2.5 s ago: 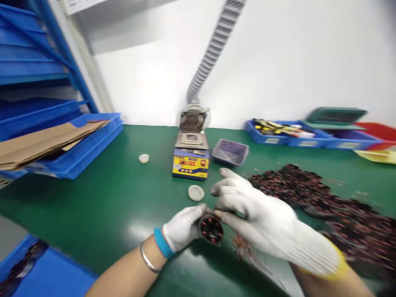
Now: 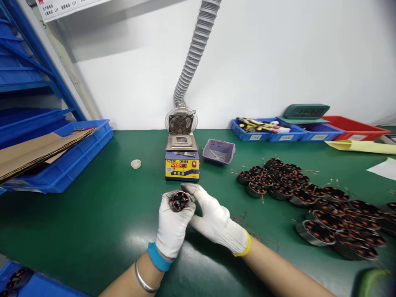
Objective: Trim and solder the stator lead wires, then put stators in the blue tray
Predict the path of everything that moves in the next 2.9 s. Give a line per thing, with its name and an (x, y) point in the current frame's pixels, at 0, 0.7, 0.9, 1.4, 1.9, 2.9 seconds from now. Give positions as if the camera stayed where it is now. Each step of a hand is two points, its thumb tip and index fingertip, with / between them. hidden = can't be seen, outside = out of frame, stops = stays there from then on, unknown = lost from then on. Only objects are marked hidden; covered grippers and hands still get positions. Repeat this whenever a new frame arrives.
copper-wound stator: (179, 201) (192, 202) (197, 198) (206, 191) (207, 186) (202, 142)
left hand: (195, 202)/(182, 194) (167, 188)/(169, 181) (179, 194)/(182, 199) (169, 184)/(169, 189) (171, 185)/(171, 190) (177, 189)/(177, 189)
right hand: (191, 212)/(183, 187) (192, 214)/(188, 191) (198, 209)/(194, 187) (203, 202)/(203, 186) (202, 194)/(204, 181) (203, 137)/(199, 140)

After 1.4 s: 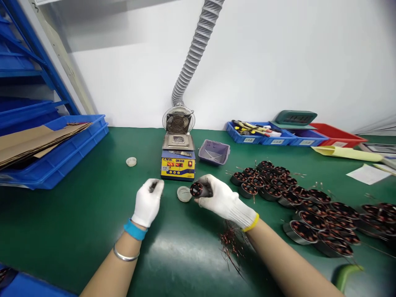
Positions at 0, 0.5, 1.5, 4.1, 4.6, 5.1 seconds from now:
copper-wound stator: (200, 190) (202, 185) (199, 142) outside hidden hidden
left hand: (164, 183)/(165, 188) (166, 184)/(167, 189) (172, 188)/(172, 187) (33, 285)/(17, 291) unknown
right hand: (198, 201)/(198, 185) (197, 193)/(199, 180) (200, 137)/(196, 139) unknown

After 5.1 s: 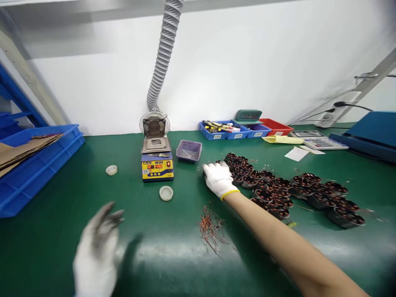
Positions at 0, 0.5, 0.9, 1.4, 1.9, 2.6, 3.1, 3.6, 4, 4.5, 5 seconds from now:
copper-wound stator: hidden (164, 216) (161, 217) (160, 218) (162, 215) (159, 212) (157, 218) (149, 213) (156, 218) (168, 219) (169, 213)
right hand: (207, 176)/(205, 169) (173, 232)/(166, 199) (174, 209)/(172, 210) (173, 201)/(167, 204) (171, 198)/(166, 202) (177, 204)/(169, 194) (168, 212)/(168, 214) (170, 205)/(161, 193) (179, 201)/(173, 197) (176, 200)/(177, 204) (176, 205)/(175, 209)

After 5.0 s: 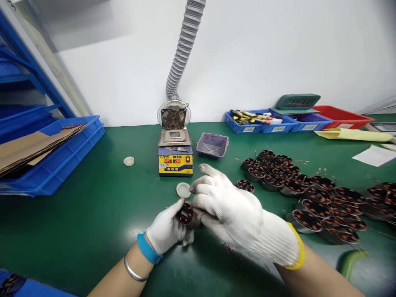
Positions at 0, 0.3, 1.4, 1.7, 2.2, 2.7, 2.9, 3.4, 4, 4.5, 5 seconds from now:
copper-wound stator: (187, 215) (190, 223) (185, 210) (185, 233) (193, 227) (171, 202) (165, 203) (177, 206) (195, 184) (196, 189) (192, 180)
left hand: (181, 195)/(193, 209) (177, 191)/(195, 204) (178, 204)/(184, 194) (170, 194)/(171, 207) (175, 193)/(186, 204) (168, 196)/(171, 192) (156, 196)/(166, 195) (165, 200)/(168, 186) (144, 181)/(150, 180) (154, 184)/(156, 184) (160, 183)/(160, 183)
right hand: (197, 209)/(195, 212) (196, 210)/(194, 215) (194, 195)/(193, 199) (195, 213)/(194, 218) (199, 219)/(197, 219) (208, 175)/(205, 173) (184, 216)/(181, 184) (175, 216)/(177, 195) (194, 196)/(193, 183) (194, 196)/(193, 184) (194, 187)/(188, 184)

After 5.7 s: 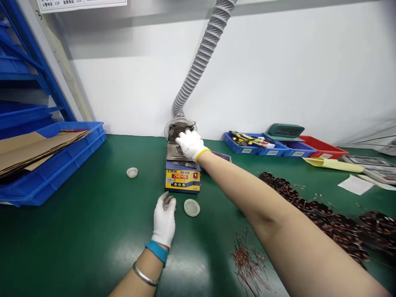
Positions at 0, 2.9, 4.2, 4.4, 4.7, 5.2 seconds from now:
copper-wound stator: hidden (204, 253) (209, 240) (209, 246) (200, 240) (195, 223)
left hand: (173, 196)/(169, 192) (103, 260)/(113, 248) (176, 208)/(177, 232) (187, 208)/(205, 235) (163, 203)/(167, 228) (201, 223)/(198, 213)
right hand: (183, 143)/(179, 143) (206, 281)/(203, 275) (221, 232)/(223, 236) (221, 235)/(221, 239) (224, 233)/(226, 244) (218, 212)/(223, 219)

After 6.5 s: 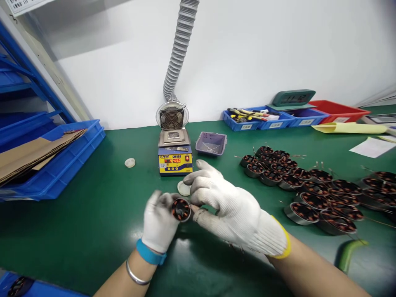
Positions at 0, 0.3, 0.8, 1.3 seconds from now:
copper-wound stator: (181, 210) (189, 224) (195, 216) (181, 200)
left hand: (164, 192)/(167, 208) (182, 196)/(192, 209) (183, 198)/(197, 207) (182, 198)/(181, 189)
right hand: (193, 205)/(195, 212) (192, 210)/(194, 216) (192, 201)/(196, 207) (206, 171)/(208, 177)

